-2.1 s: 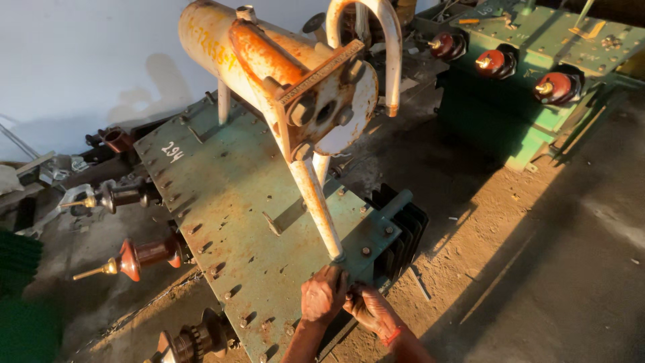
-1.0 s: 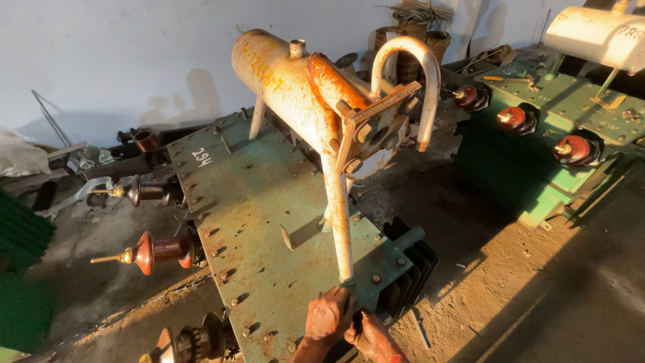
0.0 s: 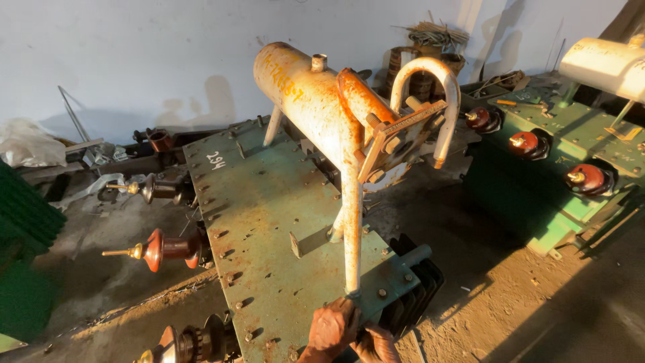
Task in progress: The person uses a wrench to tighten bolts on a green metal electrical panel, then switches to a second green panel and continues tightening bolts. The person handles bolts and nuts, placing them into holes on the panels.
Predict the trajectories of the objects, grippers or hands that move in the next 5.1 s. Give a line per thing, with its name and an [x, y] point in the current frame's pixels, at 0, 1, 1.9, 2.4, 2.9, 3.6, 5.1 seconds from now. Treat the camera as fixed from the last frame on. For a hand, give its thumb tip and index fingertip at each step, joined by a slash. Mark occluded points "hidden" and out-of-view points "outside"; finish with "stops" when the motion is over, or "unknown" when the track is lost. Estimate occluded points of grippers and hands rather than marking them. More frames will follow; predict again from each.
small dark socket wrench: hidden hidden hidden hidden [394, 343] [393, 321] [395, 318]
left hand: [358, 311]/[350, 312] [357, 309]/[350, 309] [359, 311]/[353, 306] [361, 311]/[353, 305] [382, 335]/[385, 310] [399, 310]/[393, 291] [385, 293]/[381, 292]
right hand: [364, 314]/[358, 313] [365, 314]/[357, 313] [364, 311]/[356, 308] [357, 309]/[351, 308] [383, 344]/[380, 335] [398, 306]/[392, 298] [395, 292]/[393, 297]

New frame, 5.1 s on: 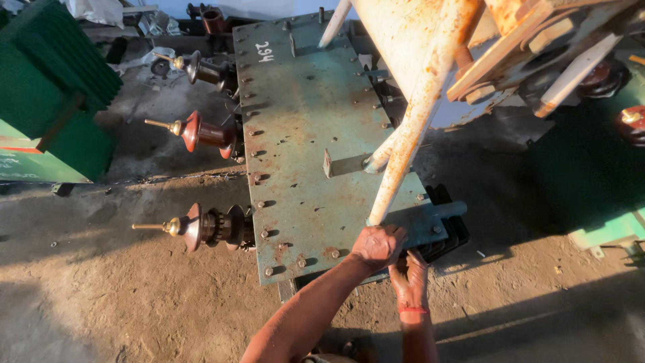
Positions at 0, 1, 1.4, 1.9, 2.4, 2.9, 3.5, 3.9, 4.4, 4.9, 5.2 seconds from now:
small dark socket wrench: [402, 263] [401, 262] hidden hidden hidden hidden hidden [341, 229] [284, 201] [272, 203] [269, 196]
left hand: [402, 239]/[398, 236] [400, 241]/[398, 234] [401, 240]/[401, 230] [400, 241]/[401, 231] [399, 245]/[399, 234] [399, 238]/[400, 231] [334, 123]/[339, 118] [312, 119]/[316, 113] [249, 189]/[256, 196] [274, 220]/[282, 220] [285, 229]/[291, 229]
right hand: [411, 241]/[408, 244] [409, 243]/[403, 234] [409, 242]/[404, 234] [411, 240]/[405, 232] [408, 235]/[398, 228] [411, 235]/[398, 227] [420, 286]/[409, 293] [345, 217]/[342, 224] [280, 203]/[285, 194] [263, 199]/[277, 196] [263, 196]/[273, 192]

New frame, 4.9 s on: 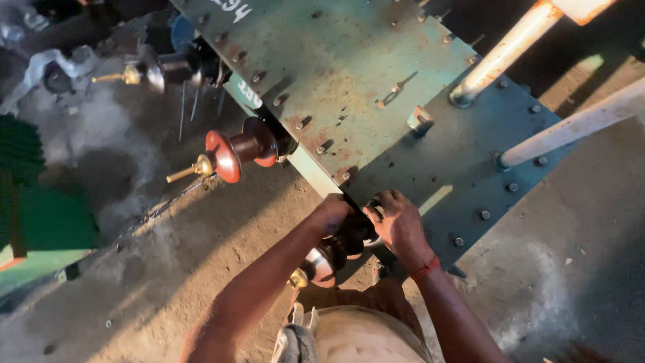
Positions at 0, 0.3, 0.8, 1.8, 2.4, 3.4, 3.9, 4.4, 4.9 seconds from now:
left hand: [353, 211]/[357, 206] [357, 210]/[360, 206] [361, 198]/[370, 196] [383, 192]/[394, 189] [376, 193]/[385, 189] [380, 190]/[388, 187] [382, 191]/[389, 190] [379, 180]/[388, 183] [382, 171]/[392, 185]
right hand: [365, 208]/[376, 197] [362, 205]/[370, 195] [384, 206]/[387, 196] [391, 198]/[391, 196] [392, 196]/[393, 198] [391, 195]/[395, 190] [388, 191]/[399, 192] [392, 190]/[394, 194] [391, 199]/[393, 202]

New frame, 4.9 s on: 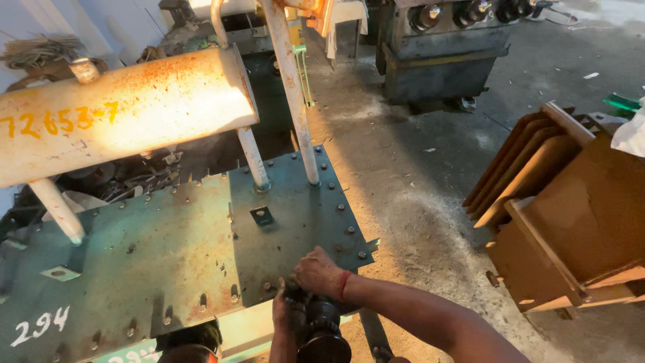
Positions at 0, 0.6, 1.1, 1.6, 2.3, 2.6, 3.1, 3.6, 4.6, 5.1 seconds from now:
left hand: [280, 277]/[295, 275] [283, 276]/[300, 270] [290, 275]/[304, 271] [291, 271]/[306, 267] [291, 274]/[300, 272] [295, 271]/[302, 271] [287, 280]/[293, 280] [213, 334]/[223, 326] [198, 319]/[197, 315] [193, 315]/[198, 318]
right hand: [304, 280]/[308, 279] [299, 279]/[303, 273] [302, 279]/[302, 274] [305, 274]/[308, 271] [307, 274]/[305, 269] [301, 274]/[308, 273] [274, 258]/[281, 253] [208, 266]/[208, 263] [151, 325]/[159, 313] [157, 326]/[152, 314]

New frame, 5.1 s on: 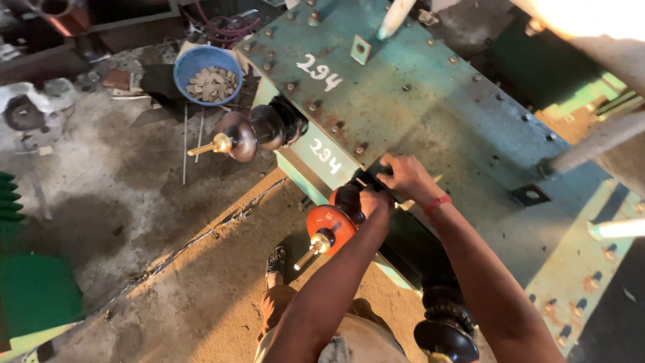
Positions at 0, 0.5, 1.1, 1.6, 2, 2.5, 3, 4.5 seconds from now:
left hand: [383, 188]/[381, 192] [383, 186]/[386, 187] [379, 181]/[387, 180] [381, 182]/[386, 182] [380, 181]/[382, 181] [379, 179]/[379, 180] [371, 181]/[380, 174] [367, 179]/[374, 181]
right hand: [380, 176]/[384, 164] [383, 176]/[382, 164] [383, 173]/[385, 166] [383, 171]/[384, 167] [392, 179]/[383, 163] [393, 181]/[383, 168] [385, 174]/[392, 161] [378, 172]/[389, 177]

